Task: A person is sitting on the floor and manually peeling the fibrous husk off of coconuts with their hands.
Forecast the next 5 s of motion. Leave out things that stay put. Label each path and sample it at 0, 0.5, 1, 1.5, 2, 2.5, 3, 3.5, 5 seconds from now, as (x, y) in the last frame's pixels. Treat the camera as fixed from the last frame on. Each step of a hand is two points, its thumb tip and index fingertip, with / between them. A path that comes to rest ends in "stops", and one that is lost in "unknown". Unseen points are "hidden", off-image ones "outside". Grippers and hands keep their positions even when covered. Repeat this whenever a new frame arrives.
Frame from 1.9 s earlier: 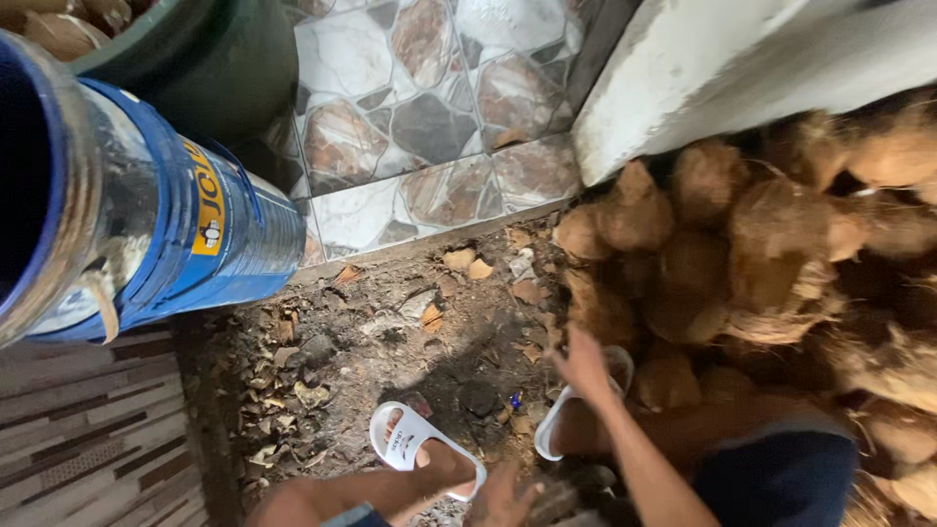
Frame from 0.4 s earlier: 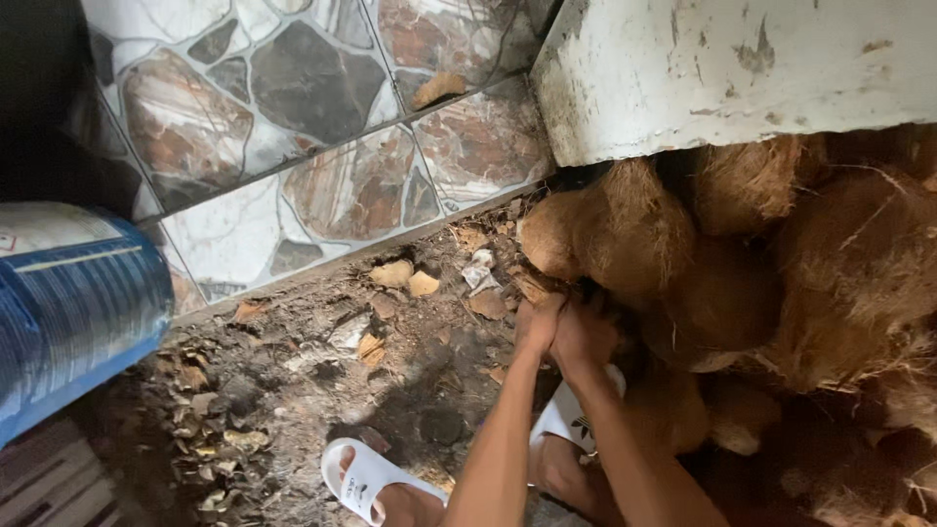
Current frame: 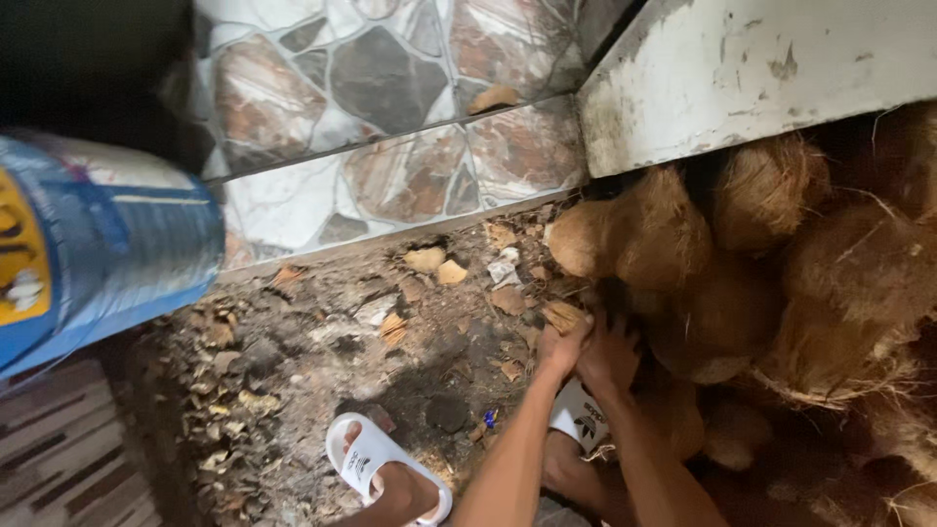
brown fibrous coconut: (581, 318) (536, 405) outside outside outside outside outside outside outside
left hand: (600, 320)/(580, 331) (545, 444)/(517, 394) outside outside outside outside outside outside outside
right hand: (578, 343)/(599, 313) (532, 416)/(558, 372) outside outside outside outside outside outside outside

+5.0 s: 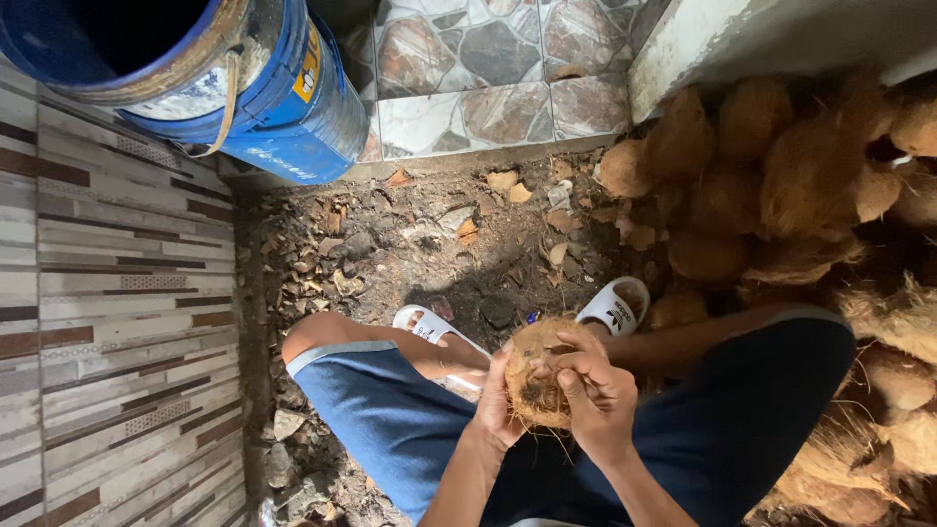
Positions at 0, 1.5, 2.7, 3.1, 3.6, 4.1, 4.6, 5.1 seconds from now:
brown fibrous coconut: (549, 372) (542, 370) (546, 372) (537, 369) (539, 376) (522, 373) stops
torn strip of coconut husk: hidden hidden hidden hidden hidden hidden (616, 290) (656, 311)
left hand: (510, 350)/(556, 350) (495, 356)/(537, 345) (503, 362)/(538, 346) (489, 356)/(533, 345) (497, 365)/(532, 350) (477, 362)/(528, 349) (474, 366)/(521, 357) (472, 364)/(518, 350)
right hand: (564, 381)/(550, 376) (571, 385)/(551, 394) (611, 352)/(596, 376) (605, 389)/(587, 348) (598, 360)/(600, 372) (572, 379)/(550, 378) (599, 321)/(603, 335) (630, 321)/(607, 342)

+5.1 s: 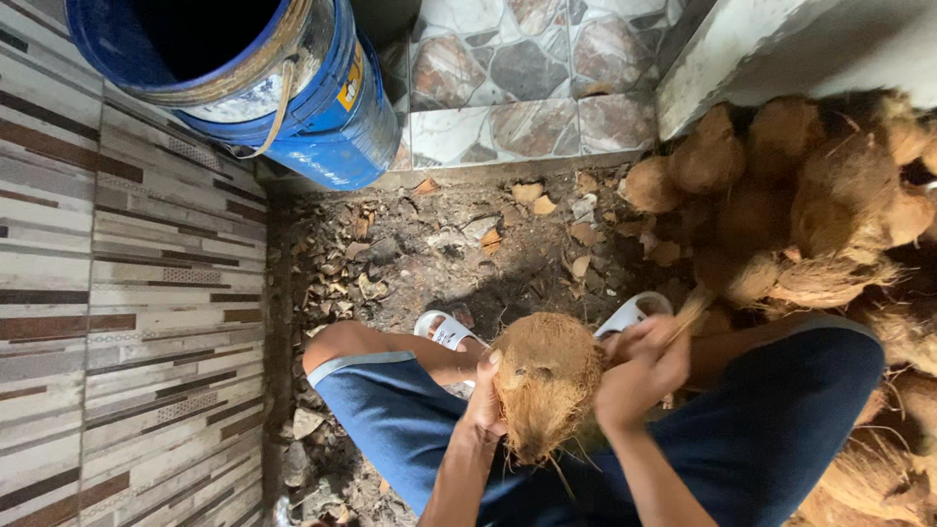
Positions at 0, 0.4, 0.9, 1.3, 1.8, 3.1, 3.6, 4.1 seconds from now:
brown fibrous coconut: (545, 381) (529, 379) (539, 389) (527, 382) (534, 387) (527, 370) (533, 371) (528, 397)
torn strip of coconut husk: (685, 318) (640, 302) (622, 289) (654, 289) (627, 276) (701, 327) (663, 279) (680, 224)
left hand: (496, 365)/(540, 356) (482, 352)/(525, 344) (497, 358)/(542, 360) (473, 341)/(519, 342) (490, 350)/(506, 374) (481, 348)/(503, 352) (479, 348)/(504, 341) (519, 369)/(543, 357)
right hand: (658, 327)/(634, 347) (611, 341)/(591, 330) (634, 325)/(640, 330) (630, 328)/(609, 337) (627, 302)/(615, 322) (638, 329)/(618, 328) (635, 312)/(613, 316) (668, 263)/(662, 270)

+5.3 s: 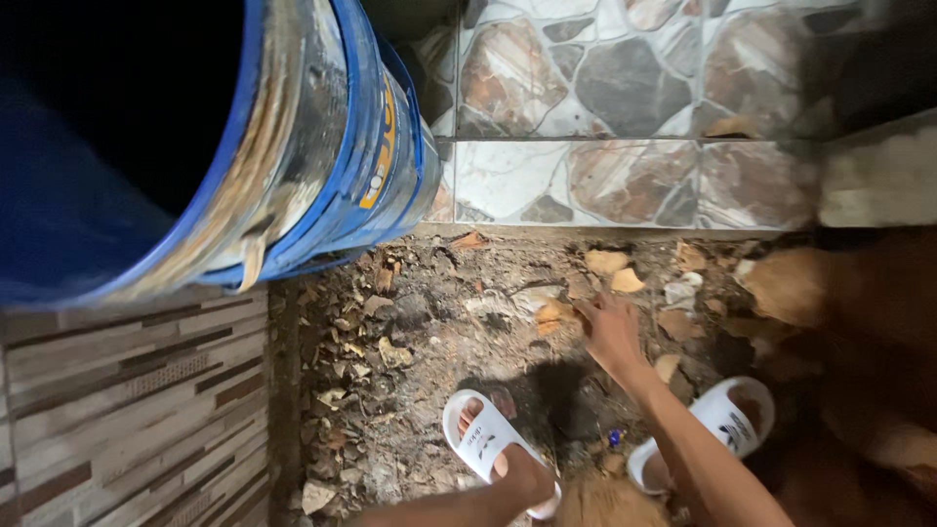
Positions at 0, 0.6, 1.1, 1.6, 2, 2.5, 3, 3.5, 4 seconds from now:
brown fibrous coconut: hidden hidden (593, 519) outside outside outside outside outside outside
torn strip of coconut husk: (564, 312) (526, 281) (535, 282) stops
right hand: (586, 332)/(576, 320) (554, 308)/(551, 289) (680, 461)/(623, 431) outside outside outside outside outside outside

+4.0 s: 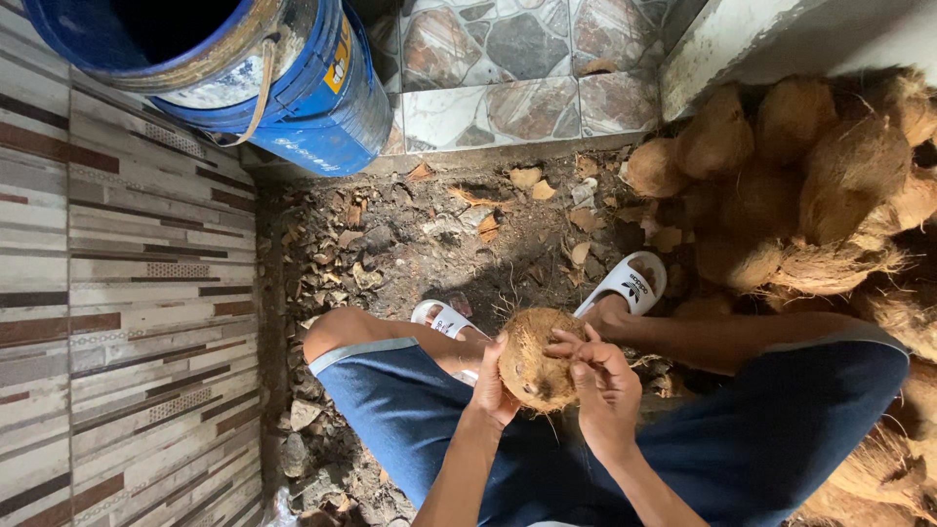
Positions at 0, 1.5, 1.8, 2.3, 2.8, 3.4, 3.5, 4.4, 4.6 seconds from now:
right hand: (573, 371)/(571, 372) (564, 362)/(548, 362) (583, 345)/(570, 358) (547, 381)/(544, 373) (579, 336)/(564, 349) (579, 338)/(558, 355) (583, 331)/(559, 351) (569, 378)/(551, 378) (573, 384)/(555, 392)

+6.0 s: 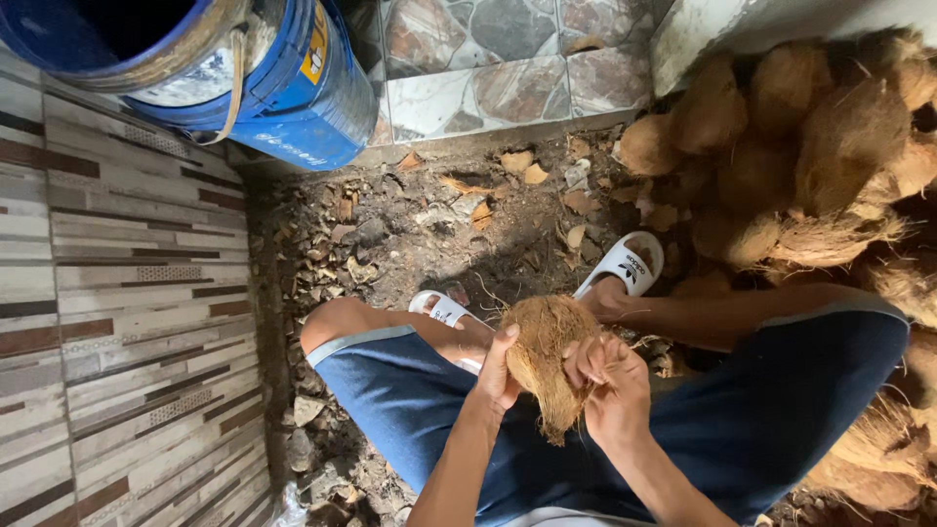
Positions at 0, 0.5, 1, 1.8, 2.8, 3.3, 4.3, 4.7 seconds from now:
brown fibrous coconut: (550, 356) (548, 359) (548, 354) (534, 335) (552, 351) stops
left hand: (514, 336)/(542, 328) (512, 336)/(542, 332) (510, 332)/(545, 327) (491, 327)/(529, 311) (512, 335)/(546, 328) (519, 330)/(555, 326) (525, 315)/(560, 324) (513, 322)/(557, 325)
right hand: (596, 362)/(602, 386) (590, 399)/(562, 367) (567, 370)/(549, 365) (555, 374)/(562, 346) (582, 349)/(570, 367) (601, 340)/(592, 360) (643, 317)/(630, 349) (632, 348)/(591, 337)

